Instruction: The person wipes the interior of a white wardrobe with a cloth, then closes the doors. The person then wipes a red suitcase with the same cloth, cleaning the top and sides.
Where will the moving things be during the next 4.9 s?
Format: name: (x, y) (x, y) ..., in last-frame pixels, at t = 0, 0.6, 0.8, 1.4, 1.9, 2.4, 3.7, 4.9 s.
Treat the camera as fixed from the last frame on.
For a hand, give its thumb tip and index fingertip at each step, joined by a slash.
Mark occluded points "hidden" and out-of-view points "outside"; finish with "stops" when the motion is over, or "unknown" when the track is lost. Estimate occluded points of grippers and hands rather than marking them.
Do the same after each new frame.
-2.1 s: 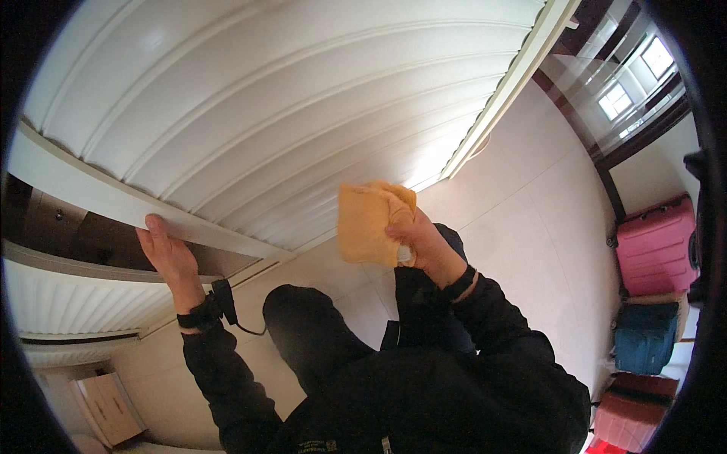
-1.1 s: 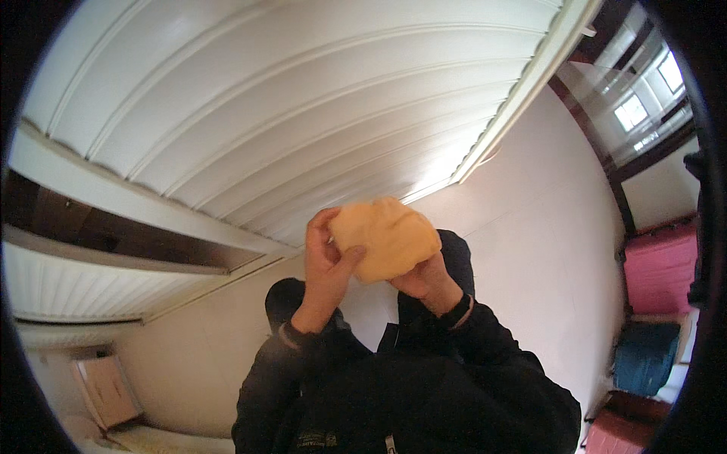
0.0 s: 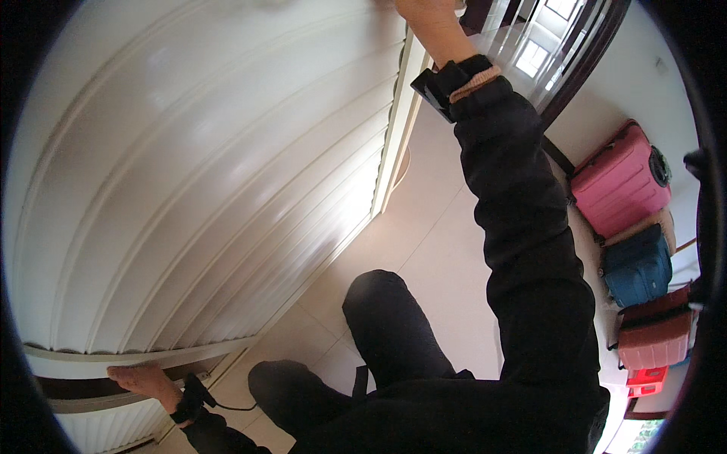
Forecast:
orange cleaning cloth: (360, 169) (404, 39) (403, 69) (406, 158) (413, 167) (367, 175) (235, 338) (377, 198)
left hand: (122, 349)/(106, 362) (125, 353)/(107, 362) (128, 353)/(103, 361) (126, 348)/(109, 350) (125, 354)/(130, 357) (120, 361)/(122, 352) (102, 368)/(103, 344) (99, 366)/(95, 351)
right hand: outside (387, 52)/(406, 17) (391, 94)/(393, 64) (406, 149)/(404, 145) (424, 156)/(421, 154) (362, 165)/(369, 160) (235, 337)/(234, 327) (376, 182)/(375, 184)

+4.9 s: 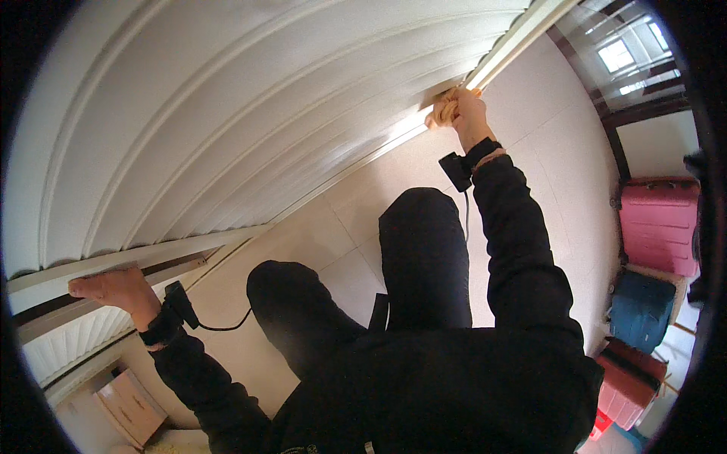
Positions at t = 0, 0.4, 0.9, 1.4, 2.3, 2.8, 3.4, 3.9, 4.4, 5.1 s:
orange cleaning cloth: (448, 109) (433, 113) (355, 158) (265, 221) (275, 217) (373, 149) (441, 131) (423, 129) (396, 145) (350, 176)
left hand: (71, 274)/(73, 250) (84, 275)/(80, 262) (86, 269)/(92, 246) (91, 259)/(101, 249) (83, 259)/(81, 243) (97, 250)/(85, 263) (90, 266)/(70, 267) (115, 242)/(71, 276) (82, 282)/(93, 254) (103, 247)/(92, 248)
right hand: (452, 92)/(450, 93) (436, 100)/(429, 101) (357, 141)/(350, 147) (263, 216)/(261, 218) (280, 198)/(268, 203) (379, 124)/(363, 129) (451, 119)/(446, 119) (421, 112)/(415, 118) (392, 128)/(384, 136) (343, 182)/(338, 183)

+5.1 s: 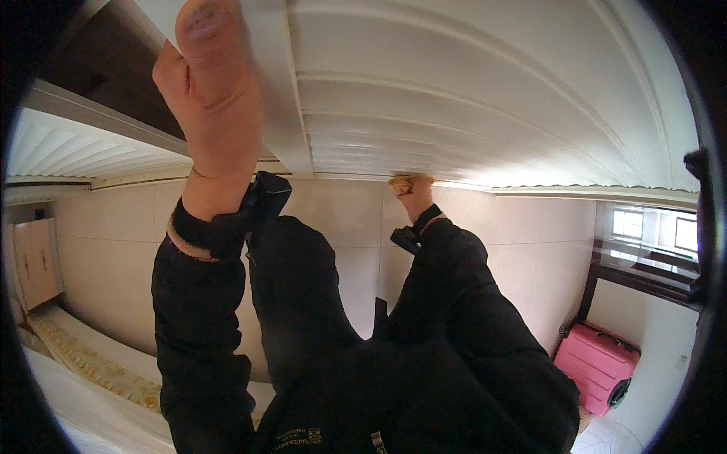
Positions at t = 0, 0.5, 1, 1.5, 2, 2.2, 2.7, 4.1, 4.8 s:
orange cleaning cloth: (407, 183) (323, 183) (348, 203) (431, 237) (450, 228) (451, 236) (447, 257) hidden hidden
left hand: (186, 48)/(163, 37) (212, 44)/(187, 20) (217, 51)/(209, 40) (205, 67)/(132, 32) (84, 66)/(100, 59) (87, 64)/(100, 60) (105, 70)/(117, 63) unknown
right hand: (398, 184)/(392, 182) (313, 186)/(312, 179) (366, 199)/(349, 193) (465, 231)/(431, 207) (451, 217)/(444, 212) (449, 224)/(446, 221) (464, 252)/(440, 234) unknown

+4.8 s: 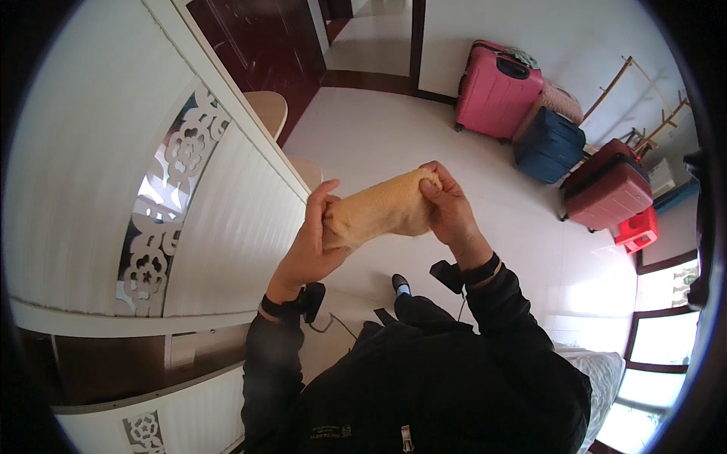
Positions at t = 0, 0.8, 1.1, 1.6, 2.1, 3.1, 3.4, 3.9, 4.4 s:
orange cleaning cloth: (381, 210) (377, 197) (368, 194) (351, 202) (214, 1) (244, 112) (268, 139) (313, 160) (272, 138)
left hand: (345, 246)/(335, 182) (334, 213)/(344, 187) (348, 194)/(357, 163) (305, 200)/(299, 174) (211, 177)/(200, 152) (229, 124)/(219, 99) (235, 125)/(224, 102) (139, 270)/(118, 284) (129, 330)/(117, 351)
right hand: (420, 182)/(416, 175) (403, 150)/(391, 149) (388, 158)/(372, 151) (365, 181)/(340, 194) (204, 14)/outside (253, 123)/(233, 111) (275, 148)/(257, 143) (306, 153)/(307, 157) (265, 132)/(266, 133)

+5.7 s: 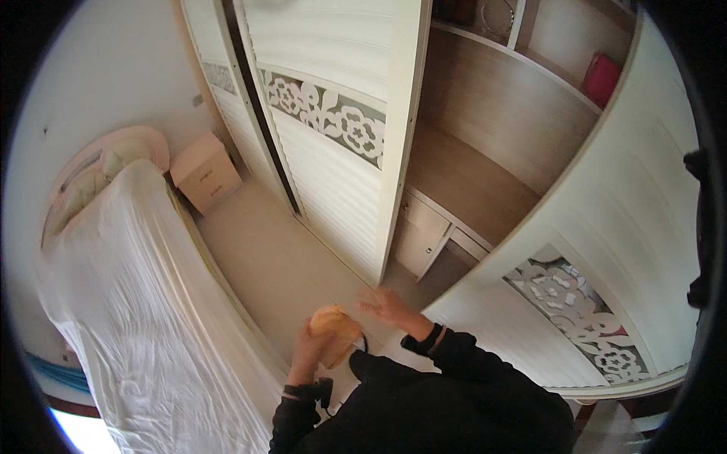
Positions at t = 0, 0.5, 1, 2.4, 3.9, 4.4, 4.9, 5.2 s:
orange cleaning cloth: (335, 334) (265, 292) (259, 229) (234, 196) (206, 160) (203, 132) (221, 106) (225, 105)
left hand: (336, 331)/(326, 316) (267, 289)/(259, 280) (261, 223)/(260, 217) (235, 190)/(237, 186) (207, 159)/(209, 155) (204, 130)/(204, 128) (222, 101)/(222, 98) (227, 101)/(227, 95)
right hand: (358, 305)/(362, 297) (383, 201)/(397, 198) (391, 207)/(406, 203) (410, 201)/(408, 215) (238, 129)/(253, 119) (232, 113)/(242, 106) (232, 107)/(237, 99) (234, 112)/(242, 105)

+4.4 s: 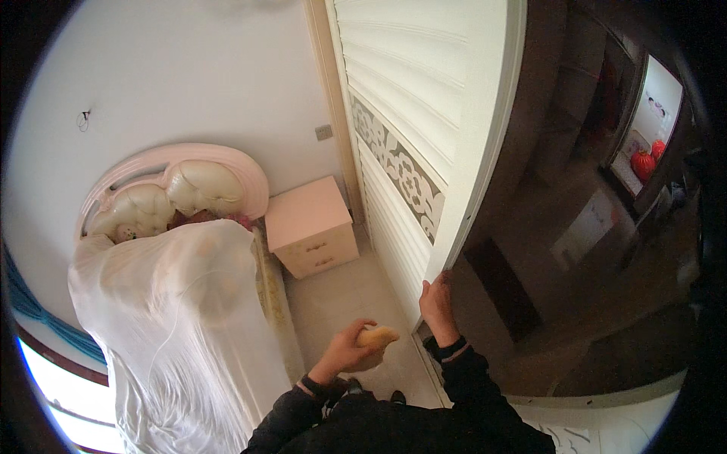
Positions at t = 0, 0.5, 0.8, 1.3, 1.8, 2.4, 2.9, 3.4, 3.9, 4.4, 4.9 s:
orange cleaning cloth: (374, 342) (422, 295) (431, 291) (441, 272) (434, 275) (423, 266) (423, 265) (421, 263) (423, 262) (421, 259) hidden
white sliding wardrobe door with floral band: hidden hidden hidden (484, 233) (462, 239) (476, 259) (505, 295) (518, 321) (526, 337) (529, 338) (534, 342)
left hand: (380, 345)/(374, 323) (429, 288)/(421, 258) (438, 287)/(431, 251) (448, 272)/(441, 239) (443, 267)/(431, 240) (439, 252)/(430, 230) (440, 240)/(429, 230) (439, 239)/(429, 225) (440, 240)/(429, 224) (437, 237)/(432, 232) (461, 309)/(455, 304)
right hand: (425, 281)/(445, 269) (435, 282)/(445, 262) (436, 292)/(450, 275) (446, 266)/(460, 245) (464, 293)/(471, 276) (486, 380)/(498, 378) (506, 397)/(506, 395) (515, 424)/(520, 413) (522, 442)/(527, 432) (526, 435)/(523, 439) (535, 433)/outside

